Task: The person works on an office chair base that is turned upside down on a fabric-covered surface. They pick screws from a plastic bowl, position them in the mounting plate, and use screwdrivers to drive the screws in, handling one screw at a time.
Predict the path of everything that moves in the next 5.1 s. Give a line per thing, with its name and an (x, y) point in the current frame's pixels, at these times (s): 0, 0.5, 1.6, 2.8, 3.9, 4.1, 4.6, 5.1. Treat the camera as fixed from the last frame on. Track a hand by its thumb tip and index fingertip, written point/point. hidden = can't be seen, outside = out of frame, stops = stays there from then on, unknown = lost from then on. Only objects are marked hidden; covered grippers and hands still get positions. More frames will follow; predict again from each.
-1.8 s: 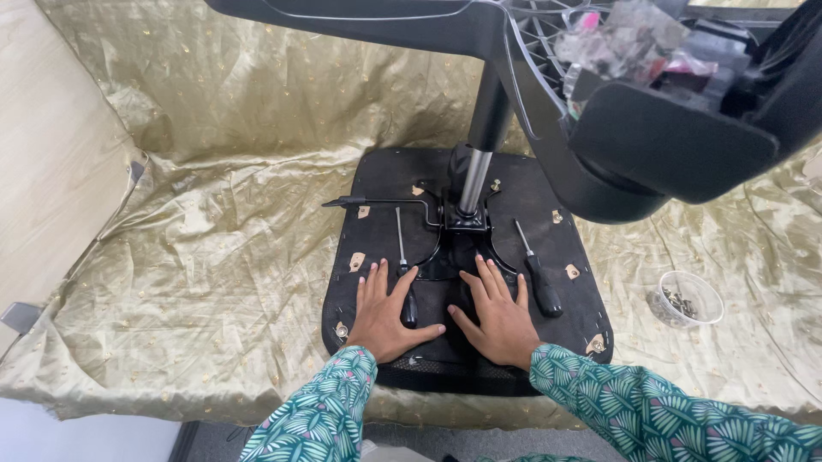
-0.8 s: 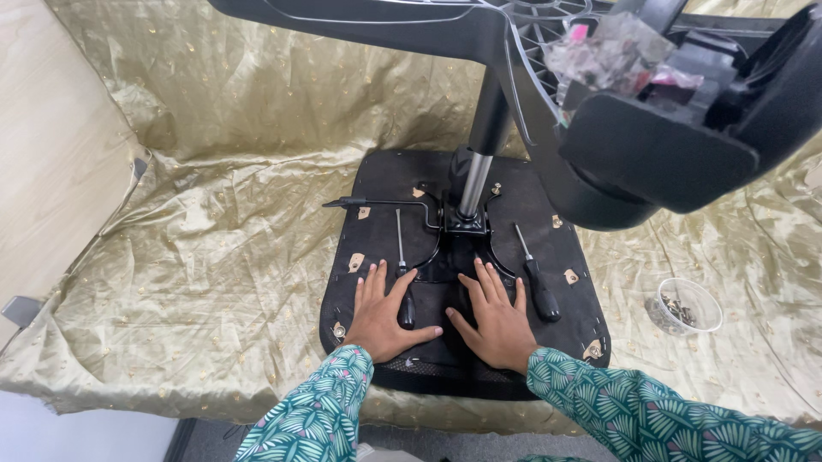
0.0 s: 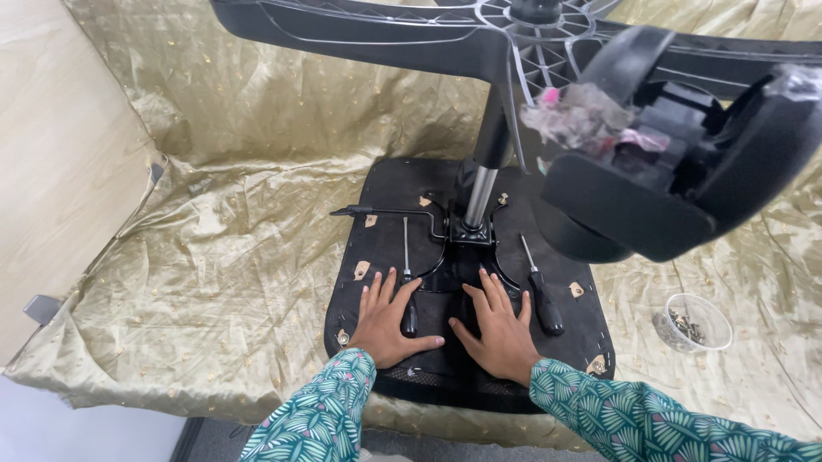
clear plastic bowl of screws: (694, 323) (694, 323) (694, 323) (694, 323) (708, 294) (700, 275) (663, 259) (632, 249)
left hand: (442, 345)/(417, 278) (429, 342)/(410, 271) (416, 314)/(401, 285) (615, 294)/(600, 294) (646, 300)/(634, 289) (637, 296)/(624, 294) (644, 255)/(607, 253) (617, 247)/(600, 241)
right hand: (455, 325)/(467, 285) (444, 312)/(448, 302) (414, 321)/(409, 291) (611, 302)/(612, 287) (693, 316)/(672, 299) (689, 306)/(673, 297) (668, 297)/(664, 287) (716, 272)/(711, 265)

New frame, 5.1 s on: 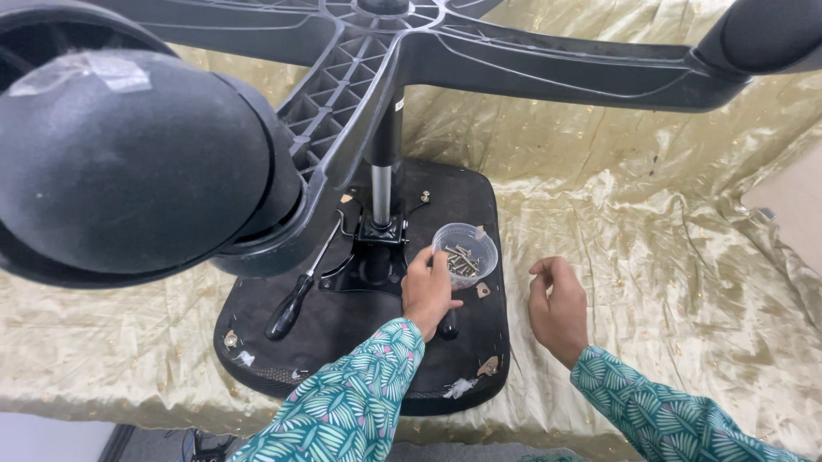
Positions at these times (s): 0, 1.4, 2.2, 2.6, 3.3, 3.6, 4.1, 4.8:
clear plastic bowl of screws: (464, 254) (328, 280) (288, 297) (263, 312) stops
left hand: (443, 253)/(443, 246) (317, 269)/(338, 274) (306, 295)/(296, 304) (294, 292)/(292, 303) (281, 280)/(288, 307) (284, 282)/(294, 303) (289, 283)/(300, 304) (294, 286)/(303, 304)
right hand: (539, 277)/(537, 270) (370, 278)/(373, 275) (347, 286)/(352, 289) (324, 310)/(323, 302) (338, 330)/(333, 313) (329, 323)/(322, 310) (328, 330)/(320, 322) (322, 338)/(317, 327)

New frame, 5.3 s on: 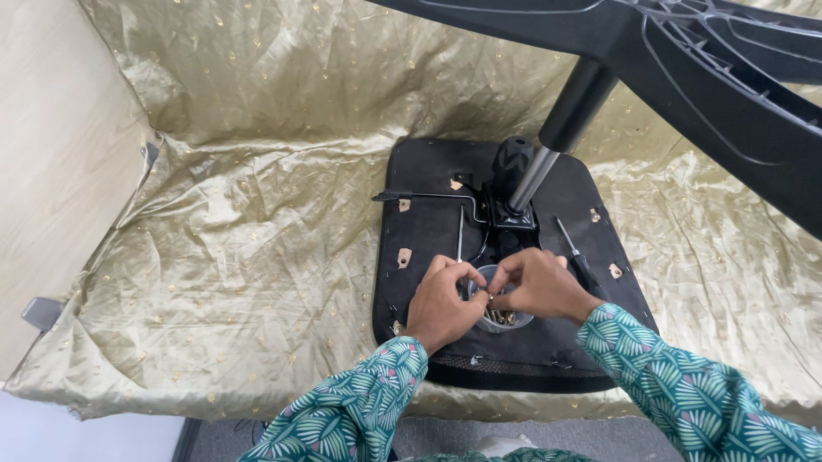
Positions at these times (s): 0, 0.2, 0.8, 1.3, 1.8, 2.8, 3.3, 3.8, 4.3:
small metal screw: (491, 296) (500, 281) (490, 289) (489, 258) (459, 257) (430, 263) (418, 265) (406, 262) (394, 259)
left hand: (481, 295)/(476, 287) (481, 307)/(474, 301) (482, 310)/(473, 295) (483, 270)/(468, 272) (449, 259)/(451, 254) (428, 260)/(424, 249) (415, 270)/(416, 261) (410, 262)/(413, 258) (393, 258)/(390, 249)
right hand: (497, 304)/(498, 295) (503, 286)/(500, 278) (496, 296)/(495, 285) (489, 265)/(492, 253) (462, 263)/(465, 255) (456, 280)/(445, 263) (473, 315)/(435, 308) (468, 320)/(433, 310) (457, 280)/(438, 275)

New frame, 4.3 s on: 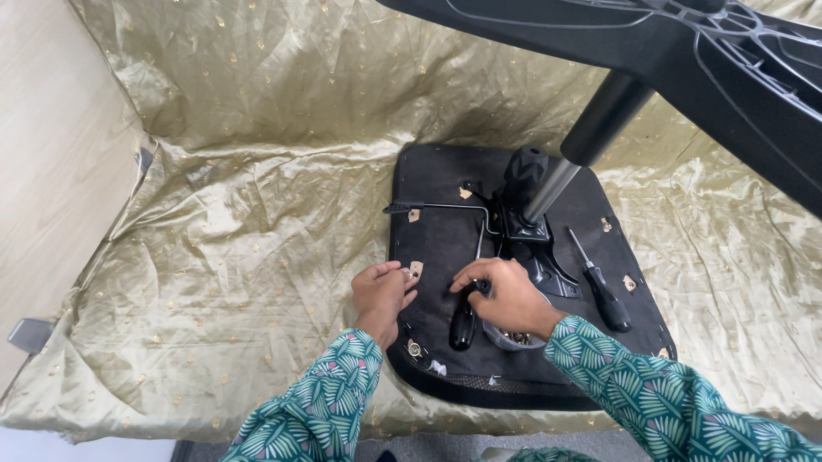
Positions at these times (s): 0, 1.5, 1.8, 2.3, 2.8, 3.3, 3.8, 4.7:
small metal screw: (406, 273) (595, 291) (629, 284) (652, 283) (669, 282) (652, 284) (648, 292) (639, 281)
left hand: (405, 273)/(402, 263) (588, 291)/(575, 282) (627, 287)/(615, 280) (652, 287)/(641, 281) (664, 282)/(658, 285) (651, 291)/(634, 277) (667, 307)/(639, 284) (665, 312)/(626, 279)
right hand: (475, 298)/(455, 293) (602, 296)/(589, 288) (636, 291)/(625, 285) (657, 282)/(646, 281) (678, 280)/(666, 280) (662, 282)/(651, 283) (651, 285)/(640, 284) (644, 282)/(633, 277)

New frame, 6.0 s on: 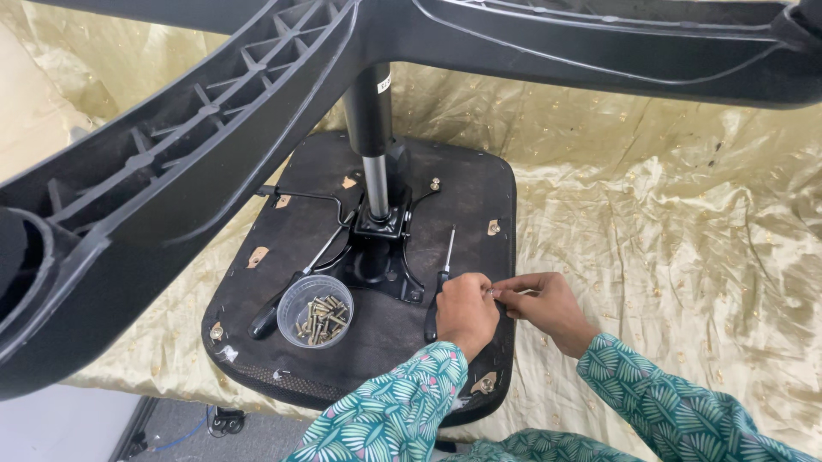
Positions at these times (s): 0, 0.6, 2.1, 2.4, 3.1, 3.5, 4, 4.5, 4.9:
long black-handled flathead screwdriver: (303, 275) (303, 275) (303, 275) (303, 275) (303, 275) (327, 237) (304, 257) (272, 256) (338, 250)
short black-handled screwdriver: (442, 282) (442, 282) (442, 282) (432, 295) (453, 274) (465, 276) (457, 275) (463, 272) (464, 275)
left hand: (488, 293)/(490, 291) (494, 296)/(492, 290) (476, 291)/(464, 273) (452, 288)/(432, 279) (420, 219)/(420, 244) (332, 246)/(310, 239) (311, 261)/(305, 248) (264, 249)/(254, 260) (337, 245)/(333, 260)
right hand: (500, 293)/(496, 295) (509, 292)/(499, 295) (504, 283)/(497, 276) (488, 287)/(475, 271) (475, 256)/(481, 230) (480, 258)/(482, 233) (476, 262)/(476, 239) (482, 257)/(479, 236) (487, 253)/(484, 234)

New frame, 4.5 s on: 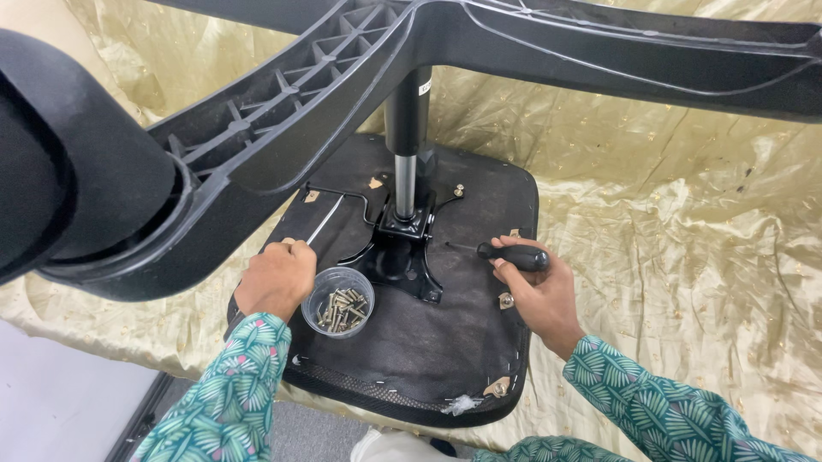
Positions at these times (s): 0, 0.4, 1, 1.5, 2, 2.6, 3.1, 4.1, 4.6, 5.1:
long black-handled flathead screwdriver: (303, 248) (369, 243) (446, 260) (456, 266) stops
short black-handled screwdriver: (500, 253) (502, 254) (535, 251) (542, 250) (537, 241) (529, 212) (539, 219) (526, 249) (522, 244) (523, 243)
left hand: (294, 242)/(283, 253) (365, 241)/(359, 257) (449, 283)/(442, 271) (469, 288)/(455, 270) (508, 307)/(504, 294) (517, 300)/(509, 297) (518, 301)/(511, 294) (513, 303)/(509, 292) (506, 301)/(508, 291) (505, 300)/(508, 291)
right hand: (503, 263)/(501, 242) (508, 259)/(506, 241) (540, 243)/(535, 242) (547, 241)/(546, 238) (549, 240)/(551, 236) (532, 252)/(536, 225) (516, 260)/(521, 242) (511, 289)/(524, 292) stops

